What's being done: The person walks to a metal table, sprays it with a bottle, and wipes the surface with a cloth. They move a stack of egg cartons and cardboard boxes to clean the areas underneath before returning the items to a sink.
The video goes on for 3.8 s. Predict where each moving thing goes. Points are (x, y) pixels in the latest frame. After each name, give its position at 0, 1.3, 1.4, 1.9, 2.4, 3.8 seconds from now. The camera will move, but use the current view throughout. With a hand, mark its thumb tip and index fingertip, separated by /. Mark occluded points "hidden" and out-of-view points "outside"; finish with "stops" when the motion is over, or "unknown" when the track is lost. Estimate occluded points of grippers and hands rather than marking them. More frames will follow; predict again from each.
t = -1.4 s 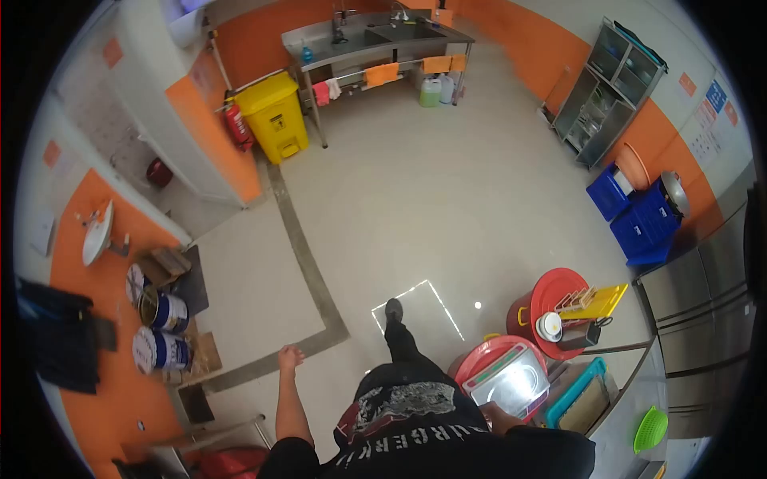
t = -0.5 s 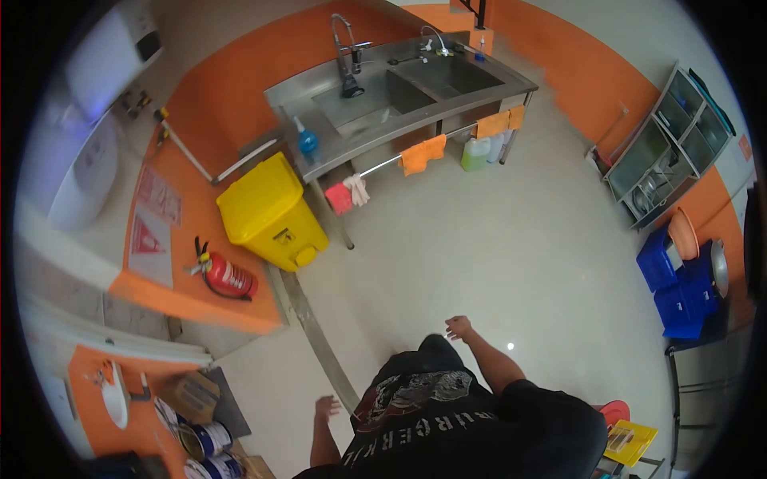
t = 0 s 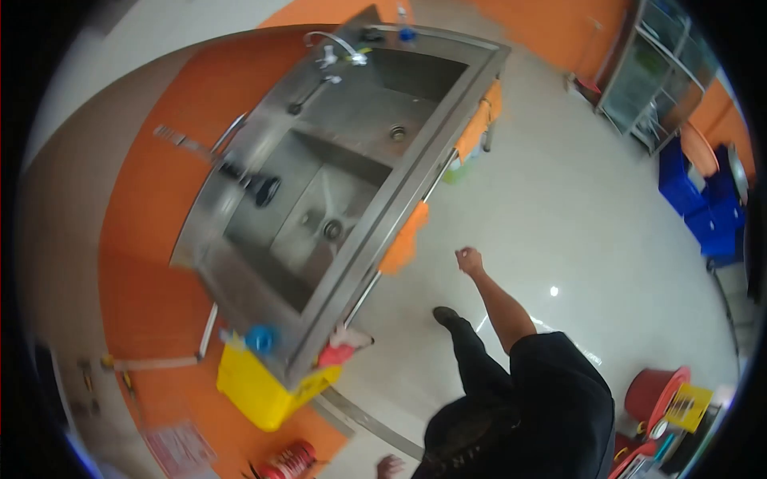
orange cloth: (405, 239) (383, 364) (366, 388) (462, 456) hidden outside
left hand: (390, 458)/(392, 454) (370, 377)/(361, 366) (354, 406)/(343, 396) (446, 469)/(447, 463) (511, 375)/(513, 372) outside
right hand: (456, 250)/(462, 254) (345, 328)/(344, 331) (320, 358)/(320, 354) (236, 341)/(217, 319) (236, 428)/(224, 422) unknown

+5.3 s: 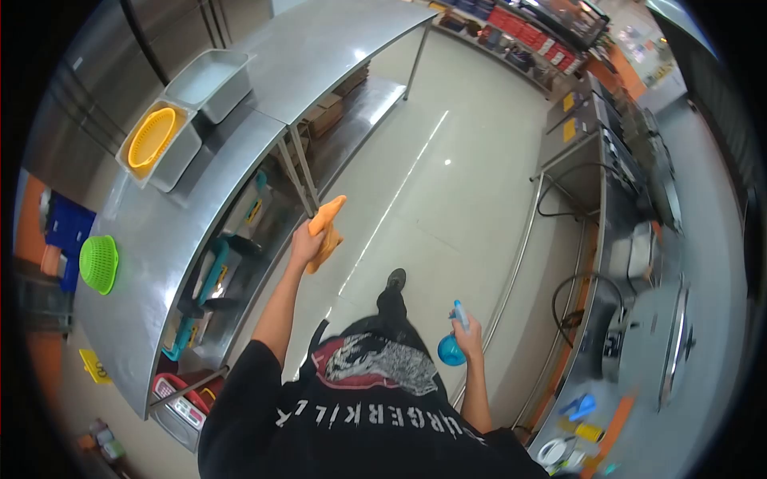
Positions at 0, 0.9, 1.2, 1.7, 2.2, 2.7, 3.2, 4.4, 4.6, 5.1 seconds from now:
orange cloth: (325, 232) (355, 118) (372, 111) (388, 121) (379, 132) (378, 129) (379, 130) (389, 129) stops
blue spray bottle: (453, 342) (426, 115) (413, 113) (407, 108) (400, 103) (399, 103) (401, 103) (390, 119) stops
left hand: (324, 234)/(315, 229) (353, 116)/(349, 123) (371, 108)/(367, 113) (389, 118)/(387, 120) (381, 126)/(378, 129) (382, 125)/(378, 128) (381, 126)/(378, 129) (403, 125)/(401, 127) stops
right hand: (454, 319)/(455, 314) (418, 96)/(419, 99) (404, 98)/(406, 102) (395, 96)/(396, 98) (389, 94)/(389, 95) (387, 95)/(385, 95) (389, 96)/(388, 98) (379, 116)/(379, 117) stops

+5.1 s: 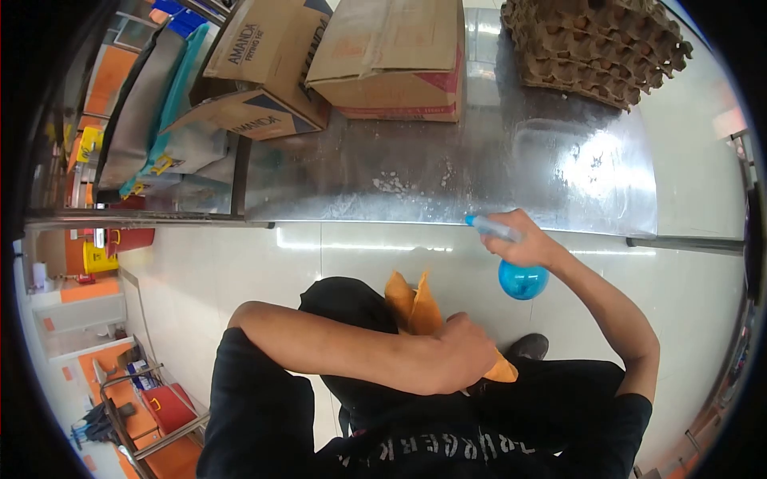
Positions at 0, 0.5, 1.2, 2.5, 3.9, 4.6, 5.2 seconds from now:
orange cloth: (429, 319) (431, 317) (429, 315) (442, 321) (471, 341) stops
blue spray bottle: (519, 268) (524, 272) (564, 248) (632, 244) (618, 287) (604, 290) (599, 287)
left hand: (458, 368)/(452, 365) (461, 366)/(455, 363) (459, 368)/(454, 366) (463, 367)/(466, 358) stops
right hand: (488, 242)/(485, 240) (492, 248)/(488, 243) (545, 211)/(542, 210) (638, 206)/(634, 208) (615, 253)/(611, 254) (606, 259)/(602, 259) (595, 258)/(592, 256)

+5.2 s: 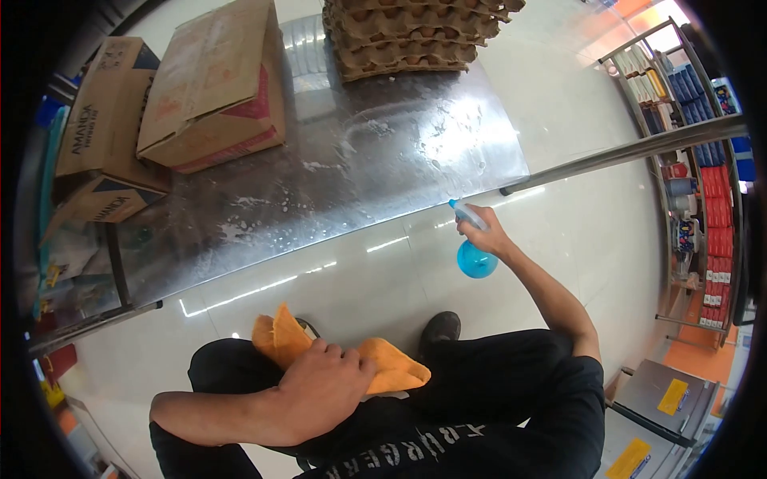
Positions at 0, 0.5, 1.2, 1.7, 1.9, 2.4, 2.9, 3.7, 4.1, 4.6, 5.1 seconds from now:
orange cloth: (348, 359) (343, 352) (407, 326) (453, 161) (405, 127) (366, 141) (298, 163) (436, 106) (324, 137) (440, 152) (499, 167)
blue spray bottle: (476, 250) (460, 254) (453, 255) stops
left hand: (348, 386)/(354, 370) (345, 382)/(353, 362) (381, 339)/(412, 301) (369, 334)/(374, 299) (378, 301)/(383, 269) (407, 297)/(415, 269) (421, 350)/(430, 319) (367, 358)/(366, 324) (384, 367)/(389, 333) (375, 364)/(383, 325) (347, 372)/(357, 333)
right hand: (463, 223)/(460, 222) (458, 267)/(473, 227) (406, 318)/(362, 263) (423, 195)/(442, 162) (406, 151)/(411, 130) (375, 149)/(375, 140) (295, 169)/(294, 159) (411, 105)/(417, 103) (317, 143)/(325, 130) (426, 153)/(430, 148) (485, 153)/(494, 158)

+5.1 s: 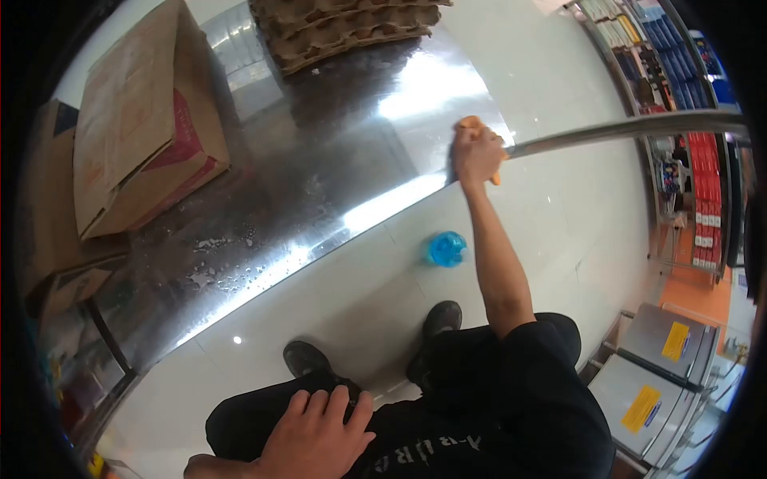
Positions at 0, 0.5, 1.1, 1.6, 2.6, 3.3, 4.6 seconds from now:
orange cloth: (482, 145) (487, 155) (326, 204) (326, 218) (323, 223) (388, 86) (352, 146)
left hand: (368, 438)/(367, 401) (372, 465)/(374, 434) (384, 446)/(382, 423) (381, 438)/(379, 413) (353, 448)/(358, 420) (344, 422)/(351, 388) (395, 429)/(397, 392)
right hand: (465, 131)/(475, 134) (464, 142)/(470, 147) (329, 209)/(328, 188) (321, 231)/(321, 215) (307, 238)/(302, 208) (373, 96)/(381, 80) (338, 169)/(348, 133)

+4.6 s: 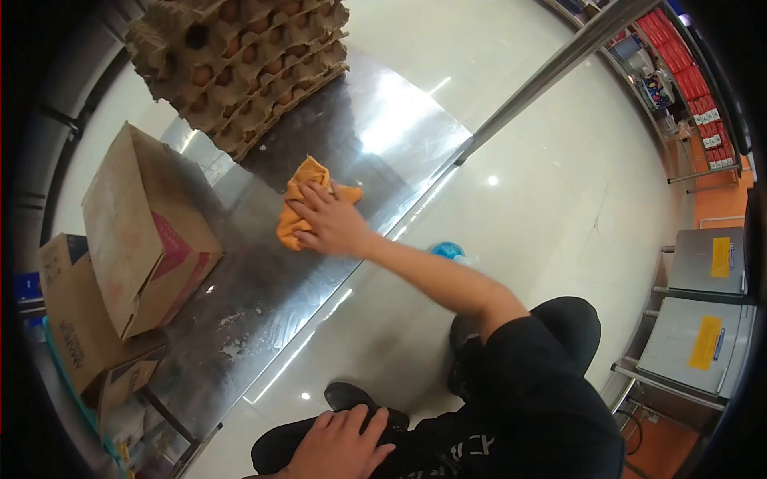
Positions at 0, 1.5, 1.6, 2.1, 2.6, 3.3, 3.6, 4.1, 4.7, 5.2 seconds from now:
orange cloth: (309, 204) (409, 164) (416, 152) (438, 141) (435, 165) (410, 139) (392, 123) (356, 368) (377, 384) (347, 347)
left hand: (387, 448)/(383, 415) (383, 425)/(379, 391) (386, 412)/(382, 379) (385, 382)/(382, 349) (385, 369)/(377, 335) (397, 453)/(382, 417) (399, 471)/(380, 437) (352, 421)/(303, 381) (357, 384)/(355, 374) (341, 367)/(336, 348)
right hand: (305, 228)/(302, 193) (401, 164)/(411, 151) (408, 154)/(417, 141) (420, 153)/(429, 138) (426, 174)/(429, 161) (393, 149)/(393, 138) (372, 129)/(387, 110) (328, 379)/(321, 349) (449, 324)/(436, 283) (351, 346)/(340, 327)

